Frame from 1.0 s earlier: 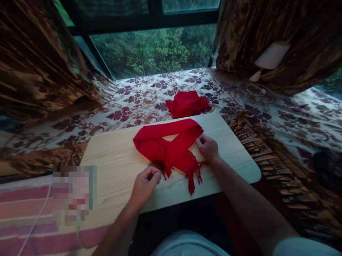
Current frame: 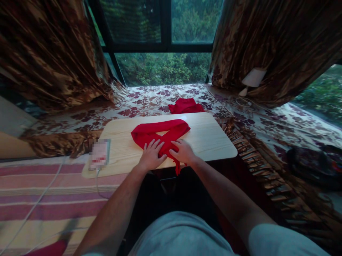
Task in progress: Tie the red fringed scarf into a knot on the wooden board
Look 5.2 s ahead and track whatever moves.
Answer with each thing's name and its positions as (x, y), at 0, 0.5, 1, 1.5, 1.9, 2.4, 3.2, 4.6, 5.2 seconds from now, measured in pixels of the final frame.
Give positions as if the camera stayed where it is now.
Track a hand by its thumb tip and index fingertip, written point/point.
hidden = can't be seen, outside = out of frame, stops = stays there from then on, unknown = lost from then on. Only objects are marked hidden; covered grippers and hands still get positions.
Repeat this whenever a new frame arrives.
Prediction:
left hand: (166, 154)/(164, 142) (133, 143)/(131, 139) (136, 143)/(135, 142) (136, 142)/(137, 144) (136, 143)/(137, 145) (137, 142)/(137, 145) (137, 142)/(137, 145) (140, 142)/(138, 144) (141, 139)/(138, 141)
right hand: (170, 149)/(170, 141) (191, 136)/(190, 137) (191, 136)/(191, 136) (191, 136)/(191, 136) (192, 136)/(192, 136) (192, 136)/(192, 137) (192, 136)/(192, 137) (177, 134)/(177, 134) (160, 144)/(160, 143)

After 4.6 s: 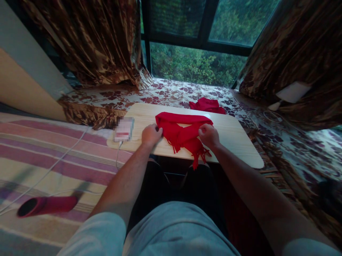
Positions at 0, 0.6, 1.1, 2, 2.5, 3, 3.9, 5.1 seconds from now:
red fringed scarf: (183, 132) (179, 130) (179, 130) (187, 123) (187, 132) (191, 133) (193, 130) (197, 131)
left hand: (161, 128)/(159, 130) (163, 126)/(159, 127) (163, 123)/(162, 124) (170, 127)/(174, 128) (173, 129)/(174, 130) (174, 132)/(174, 131) (169, 133)/(174, 131) (171, 131)/(172, 132)
right hand: (201, 130)/(199, 130) (181, 135)/(180, 134) (181, 135)/(180, 135) (170, 125)/(174, 128) (204, 111)/(201, 112) (231, 123)/(229, 125) (225, 120)/(230, 107) (174, 141)/(174, 134)

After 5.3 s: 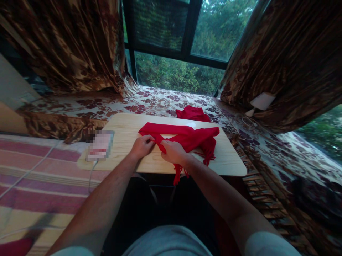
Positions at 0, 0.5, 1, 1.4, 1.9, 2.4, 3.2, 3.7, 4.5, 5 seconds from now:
red fringed scarf: (183, 140) (178, 139) (185, 130) (187, 131) stops
left hand: (154, 142)/(155, 142) (149, 139)/(150, 139) (146, 135)/(146, 139) (146, 138)/(148, 137) (148, 139)/(148, 137) (153, 140)/(151, 135) (148, 137)/(150, 134) (150, 138)/(155, 132) (154, 134)/(155, 134) (156, 135)/(154, 135)
right hand: (163, 152)/(161, 146) (184, 150)/(186, 144) (210, 139)/(211, 136) (174, 145)/(172, 143) (167, 150)/(171, 146) (165, 155)/(169, 154) (169, 146)/(168, 147) (170, 153)/(169, 154) (172, 151)/(170, 153) (178, 151)/(177, 152)

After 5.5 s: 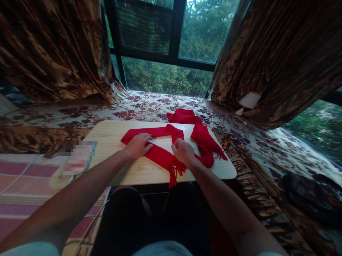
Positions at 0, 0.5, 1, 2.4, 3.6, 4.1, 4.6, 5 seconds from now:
red fringed scarf: (176, 136) (176, 142) (170, 142) (167, 145) (162, 143) stops
left hand: (153, 146)/(153, 141) (165, 168)/(171, 156) (161, 149)/(160, 153) (152, 153)/(152, 148) (154, 142)/(154, 140) (152, 140)/(151, 140) (151, 138)/(152, 137) (149, 137)/(152, 136)
right hand: (174, 146)/(176, 145) (179, 140)/(179, 143) (158, 149)/(160, 151) (164, 160)/(167, 158) (178, 152)/(175, 151) (166, 164)/(171, 165) (169, 156)/(172, 151) (162, 151)/(169, 148)

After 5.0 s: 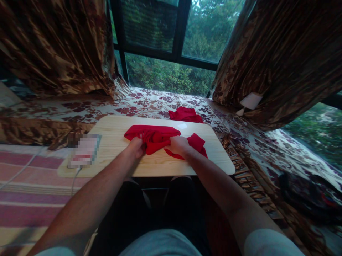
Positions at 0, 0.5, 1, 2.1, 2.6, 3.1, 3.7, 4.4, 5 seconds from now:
left hand: (152, 132)/(155, 132) (152, 132)/(154, 132) (151, 133)/(154, 132) (165, 157)/(159, 149) (166, 151)/(165, 142) (170, 159)/(171, 156) (163, 151)/(159, 140) (165, 158)/(167, 146) (165, 158)/(167, 147)
right hand: (165, 147)/(171, 144) (167, 144)/(168, 140) (165, 145)/(167, 146) (169, 144)/(166, 146) (168, 145)/(166, 145) (170, 145)/(167, 146) (170, 144)/(167, 146) (185, 139)/(184, 139) (181, 148)/(183, 146)

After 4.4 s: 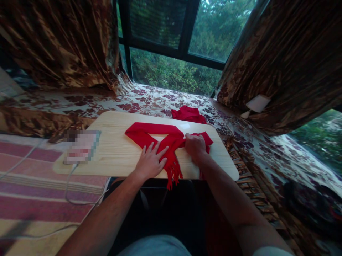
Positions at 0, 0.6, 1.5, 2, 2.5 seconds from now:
left hand: (166, 158)/(168, 146) (166, 158)/(168, 147) (166, 159)/(168, 146) (160, 154)/(156, 138) (157, 150)/(155, 144)
right hand: (188, 140)/(187, 140) (182, 149)/(185, 147) (196, 145)/(193, 141) (165, 150)/(154, 146) (163, 151)/(166, 153)

